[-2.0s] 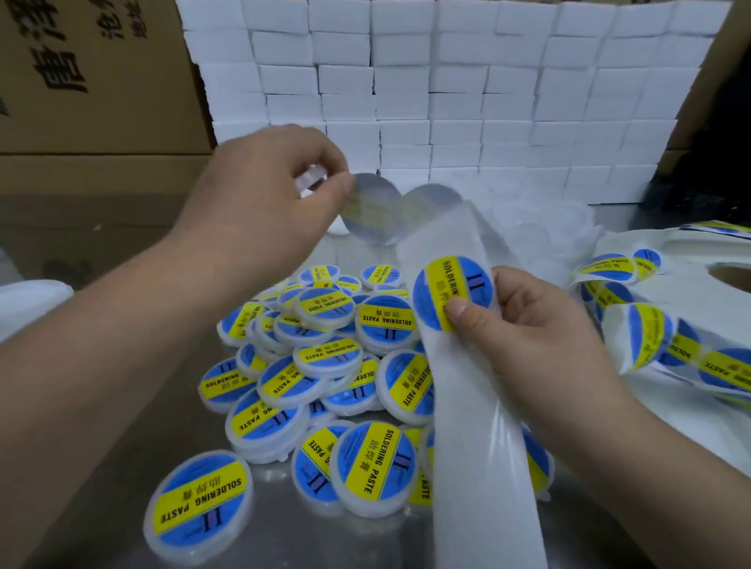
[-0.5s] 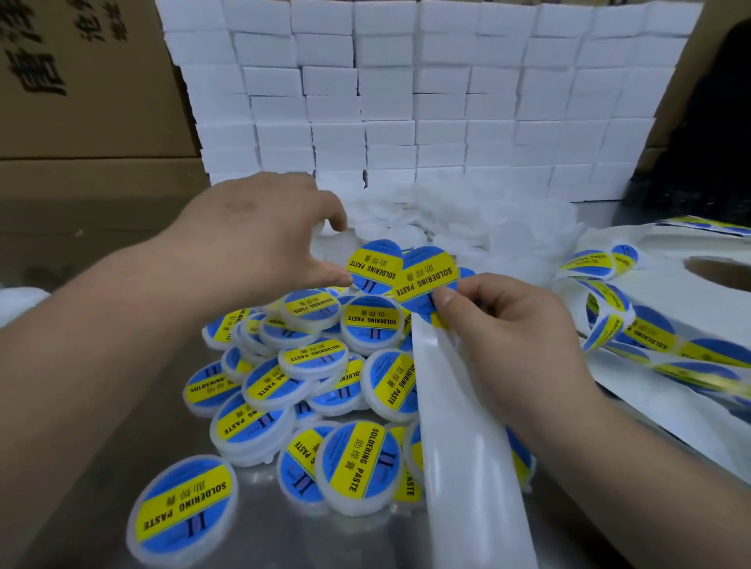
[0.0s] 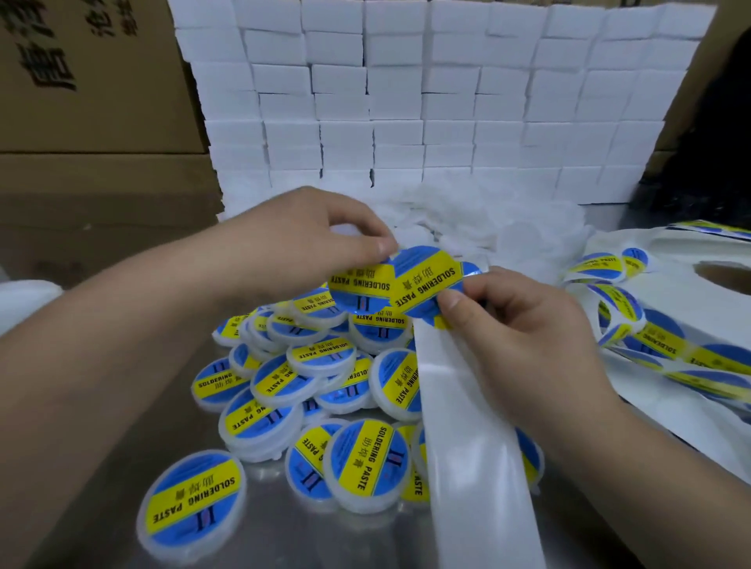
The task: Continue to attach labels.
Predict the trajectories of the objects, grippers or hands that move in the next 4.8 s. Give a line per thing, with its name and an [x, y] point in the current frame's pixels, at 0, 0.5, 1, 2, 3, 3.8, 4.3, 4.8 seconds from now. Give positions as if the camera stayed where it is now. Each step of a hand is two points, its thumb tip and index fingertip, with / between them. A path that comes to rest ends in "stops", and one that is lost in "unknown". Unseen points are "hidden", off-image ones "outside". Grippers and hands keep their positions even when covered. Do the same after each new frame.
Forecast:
white label backing strip: [469, 422] [476, 423] [501, 418] [495, 418] [491, 421] [488, 427] [485, 425] [477, 423]
round soldering paste label: [361, 287] [361, 283] [354, 224] [441, 223] [443, 260] [413, 257] [411, 257] [278, 109]
round soldering paste label: [425, 280] [428, 281] [447, 259] [564, 161] [577, 157] [527, 188] [525, 189] [508, 202]
round white plastic container: [340, 237] [337, 226] [308, 164] [364, 259] [365, 233] [402, 251] [405, 255] [276, 109]
round soldering paste label: hidden [459, 308] [466, 303] [485, 284] hidden [434, 312] stops
left hand: [400, 237]/[404, 250] [391, 238]/[396, 238] [386, 184]/[382, 189] [387, 218]/[432, 209] [367, 203]/[393, 196] [438, 247]/[450, 211] [451, 244]/[456, 212] [309, 86]/[328, 77]
right hand: [435, 290]/[427, 281] [437, 276]/[423, 282] [464, 269]/[447, 283] [455, 282]/[530, 164] [470, 278]/[531, 156] [449, 295]/[484, 189] [439, 289]/[486, 191] [439, 279]/[476, 201]

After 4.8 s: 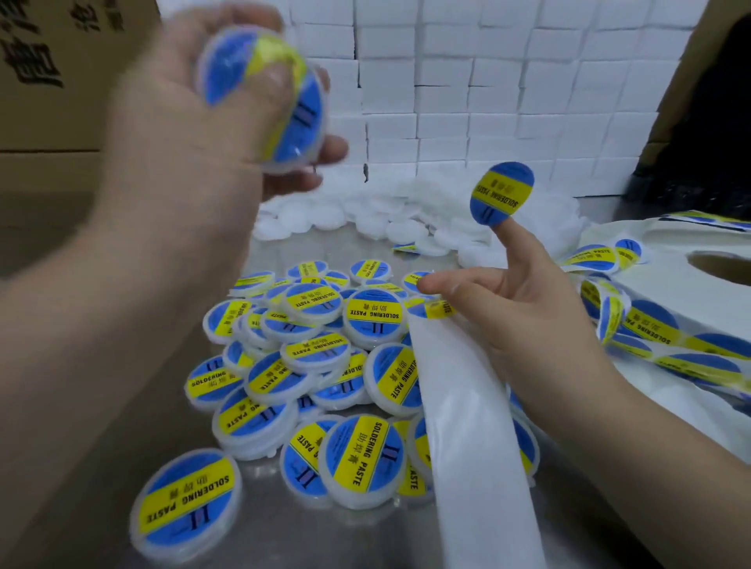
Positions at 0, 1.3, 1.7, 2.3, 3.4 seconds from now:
white label backing strip: [472, 417] [473, 408] [466, 387] [466, 395] [470, 416]
round soldering paste label: [264, 100] [344, 320] stops
round soldering paste label: [501, 194] [495, 187] [499, 186] [488, 190] [412, 254]
round white plastic container: [262, 100] [344, 322] stops
left hand: [297, 77]/[316, 68] [391, 217]/[407, 208] unknown
right hand: [433, 273]/[468, 194] [447, 285]/[464, 206] [446, 289]/[461, 202] [447, 287]/[458, 209] [437, 287]/[416, 298]

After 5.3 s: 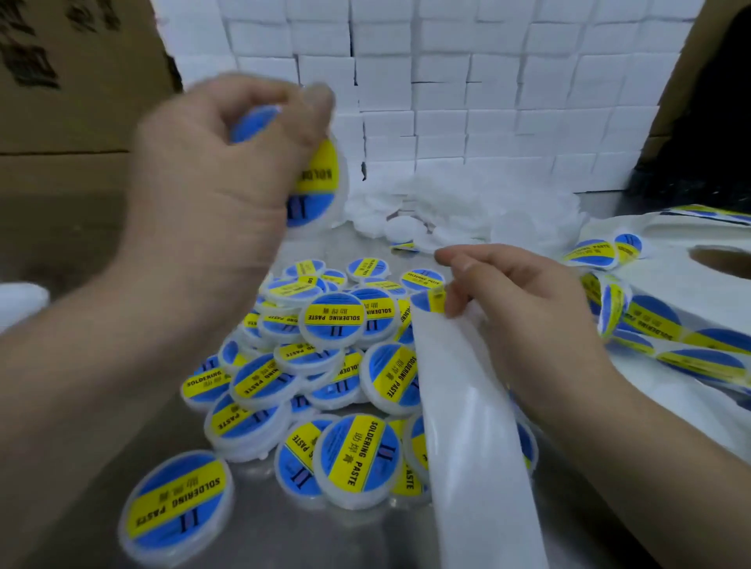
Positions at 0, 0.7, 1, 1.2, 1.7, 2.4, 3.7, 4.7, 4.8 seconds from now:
white label backing strip: [472, 428] [462, 410] [466, 404] [455, 388] [462, 369] [466, 362] [468, 407] [495, 420] [509, 415]
round soldering paste label: [296, 167] [339, 295] stops
round white plastic container: [298, 168] [339, 298] stops
round soldering paste label: [431, 300] [434, 286] [444, 264] [430, 238] [456, 250] [461, 240] [369, 184] [450, 244] [476, 227]
round white plastic container: hidden hidden hidden hidden hidden [409, 148] [302, 184] [347, 234] [350, 232]
left hand: [356, 112]/[356, 133] [356, 225]/[370, 211] [426, 267]/[445, 233] [415, 246]/[432, 217] [353, 217]/[370, 202] [420, 152]/[409, 143] [356, 156]/[338, 196] [386, 250]/[354, 213] [363, 214]/[334, 201]
right hand: [443, 254]/[436, 290] [442, 298]/[423, 248] [453, 291]/[465, 201] [439, 263]/[462, 226] [445, 284]/[428, 277] [447, 282]/[429, 259] [439, 287]/[479, 190] [472, 247]/[466, 267] [491, 235]/[483, 257]

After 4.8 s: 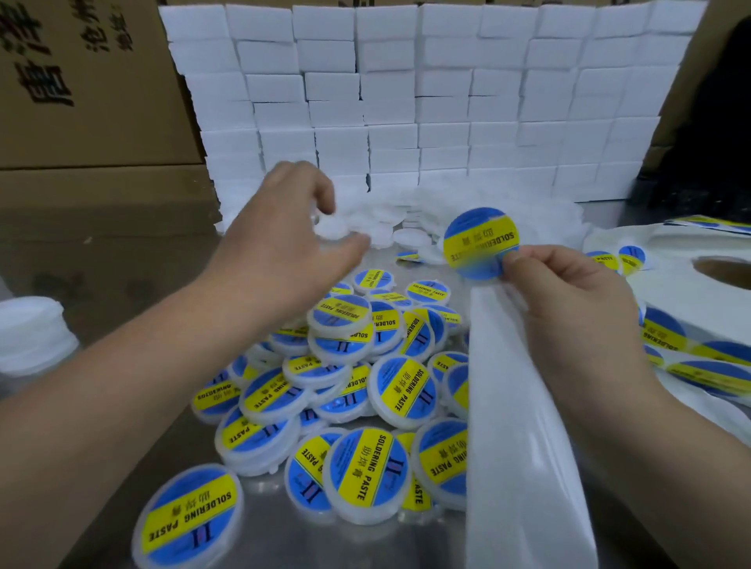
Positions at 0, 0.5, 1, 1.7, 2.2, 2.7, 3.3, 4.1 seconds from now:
white label backing strip: [516, 428] [496, 434] [502, 436] [504, 436] [492, 438] [479, 460] [466, 441] [420, 383]
round soldering paste label: [481, 243] [418, 265] [409, 257] [405, 258] [295, 143] [407, 335] hidden hidden
round white plastic container: [358, 248] [369, 239] [396, 257] [401, 258] [296, 145] [407, 336] hidden hidden
left hand: [371, 230]/[342, 218] [370, 229]/[384, 205] [378, 213]/[412, 209] [404, 235]/[416, 206] [280, 100]/[309, 88] [426, 251]/[398, 300] [365, 235]/[371, 249] [413, 217]/[435, 214]
right hand: [496, 250]/[488, 272] [441, 285]/[431, 286] [433, 297]/[414, 281] [449, 310]/[410, 287] [450, 277]/[424, 299] [405, 330]/[417, 342] [432, 319]/[405, 302] [417, 352]/[380, 341]

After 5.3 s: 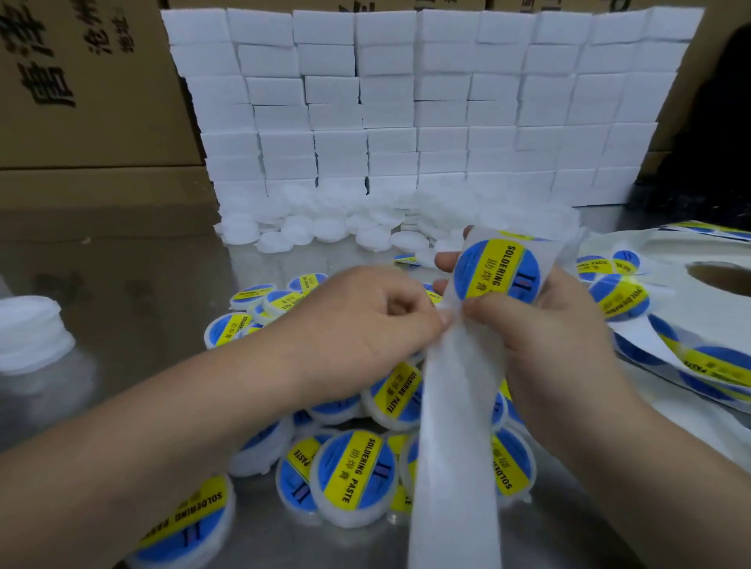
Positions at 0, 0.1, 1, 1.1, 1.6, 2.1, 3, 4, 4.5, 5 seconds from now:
white label backing strip: [458, 411] [477, 404] [452, 359] [448, 365] [445, 369] [441, 393] [446, 419] [483, 420] [483, 423] [500, 430]
round soldering paste label: [496, 273] [526, 265] [472, 266] [469, 269] [463, 271] [458, 269] [429, 282] [449, 264] [428, 263] [396, 273]
round white plastic container: hidden hidden hidden hidden hidden hidden hidden [350, 224] [337, 230] [385, 266]
left hand: [474, 311]/[435, 339] [405, 227]/[398, 258] [376, 231]/[365, 236] [380, 227]/[372, 230] [388, 225]/[368, 224] [375, 169]/[372, 173] [443, 294]/[440, 262] [426, 248]/[388, 196] [343, 181]/[375, 184] [374, 198]/[434, 218]
right hand: [457, 307]/[433, 265] [495, 295]/[469, 257] [459, 314]/[435, 256] [459, 316]/[436, 272] [451, 315]/[430, 275] [447, 304]/[426, 281] [444, 304]/[410, 312] [485, 256]/[441, 280] [447, 272]/[434, 294] [416, 300]/[394, 289]

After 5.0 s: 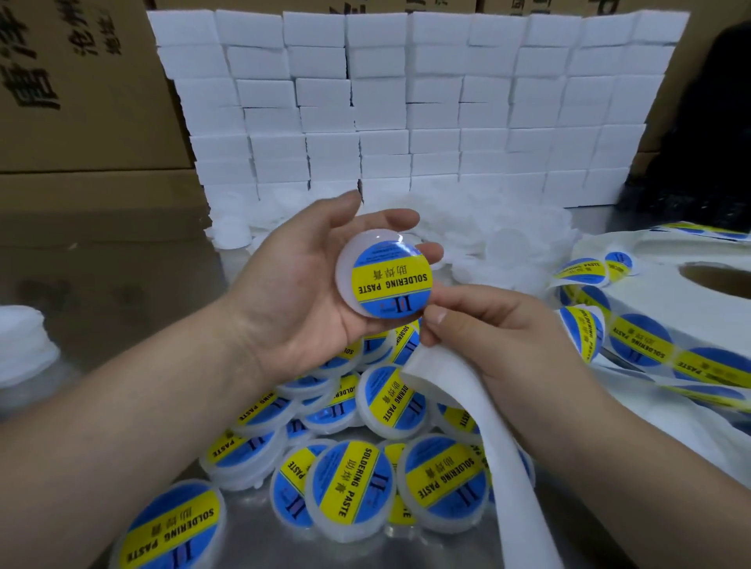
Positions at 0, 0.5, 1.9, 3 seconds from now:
white label backing strip: [499, 440] [500, 442] [493, 457] [459, 438]
round soldering paste label: [391, 279] [393, 281] [383, 240] [341, 313]
round white plastic container: [379, 272] [386, 276] [379, 236] [341, 315]
left hand: [367, 203]/[429, 223] [419, 276]/[436, 225] [422, 217]/[433, 162] [338, 271]/[357, 259]
right hand: [412, 306]/[389, 296] [414, 308]/[394, 314] [413, 306]/[403, 315] [464, 283]/[418, 280]

